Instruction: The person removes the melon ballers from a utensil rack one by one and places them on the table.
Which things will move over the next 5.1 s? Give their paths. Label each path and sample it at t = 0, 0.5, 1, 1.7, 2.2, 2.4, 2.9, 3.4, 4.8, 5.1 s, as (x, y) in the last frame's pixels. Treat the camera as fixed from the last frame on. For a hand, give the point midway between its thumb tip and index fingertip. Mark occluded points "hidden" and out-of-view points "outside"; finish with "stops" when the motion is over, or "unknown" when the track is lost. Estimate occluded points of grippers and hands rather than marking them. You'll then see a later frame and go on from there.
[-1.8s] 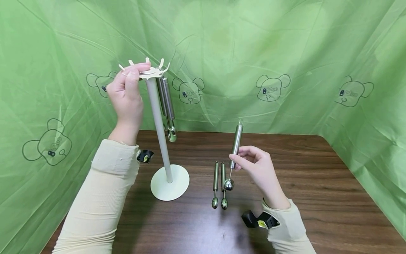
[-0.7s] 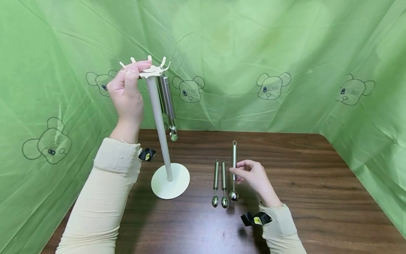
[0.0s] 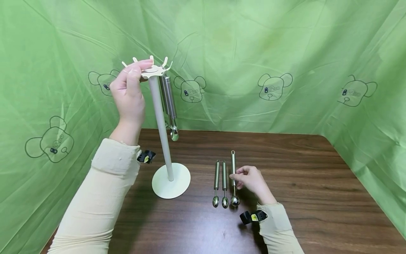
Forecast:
steel melon baller with round scoop: (234, 179) (234, 179) (235, 182) (233, 183) (233, 183) (232, 183) (233, 184) (235, 188) stops
left hand: (140, 64) (133, 60) (150, 69) (152, 68) (153, 69) (153, 69) (153, 66) (151, 67) (143, 66) (142, 67)
right hand: (232, 177) (232, 179) (232, 182) (232, 183) (232, 182) (232, 182) (233, 179) (237, 168) (219, 143) (210, 137)

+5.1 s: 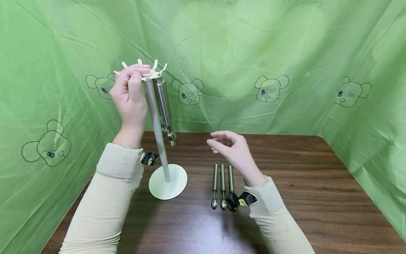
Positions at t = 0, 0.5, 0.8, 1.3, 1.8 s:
right hand: (208, 139) (191, 133) (182, 129) (167, 117) (155, 112)

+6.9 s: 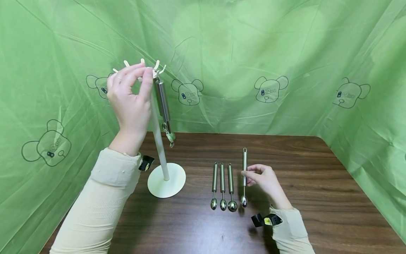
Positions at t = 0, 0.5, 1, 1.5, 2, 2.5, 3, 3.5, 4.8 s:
steel melon baller with oval scoop: (244, 177) (242, 180) (242, 184) (240, 184) (241, 185) (240, 185) (240, 186) (240, 185) (242, 190)
right hand: (244, 173) (241, 177) (240, 179) (240, 181) (239, 184) (240, 185) (240, 184) (239, 183) (244, 179)

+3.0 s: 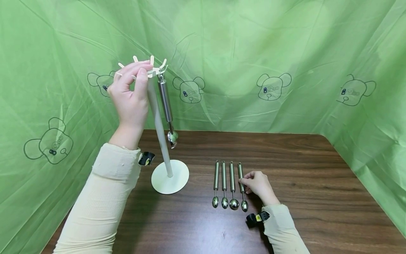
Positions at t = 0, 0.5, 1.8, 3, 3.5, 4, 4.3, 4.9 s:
right hand: (242, 182) (241, 182) (245, 178) (241, 163) (228, 158) (215, 152) (210, 145) (196, 131)

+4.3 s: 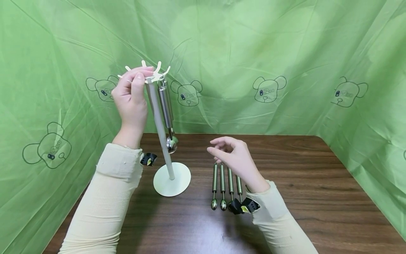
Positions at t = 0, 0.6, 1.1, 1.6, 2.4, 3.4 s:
large steel melon baller: (167, 116) (167, 116) (167, 116) (167, 116) (168, 118) (183, 116)
right hand: (208, 147) (193, 133) (181, 119) (171, 115) (165, 118) (180, 115)

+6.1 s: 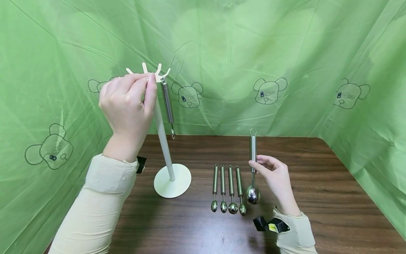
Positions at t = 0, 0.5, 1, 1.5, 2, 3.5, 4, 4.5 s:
large steel melon baller: (253, 167) (253, 171) (252, 175) (251, 181) (251, 186) (249, 193) stops
right hand: (253, 160) (253, 162) (251, 166) (249, 173) (249, 180) (247, 187) stops

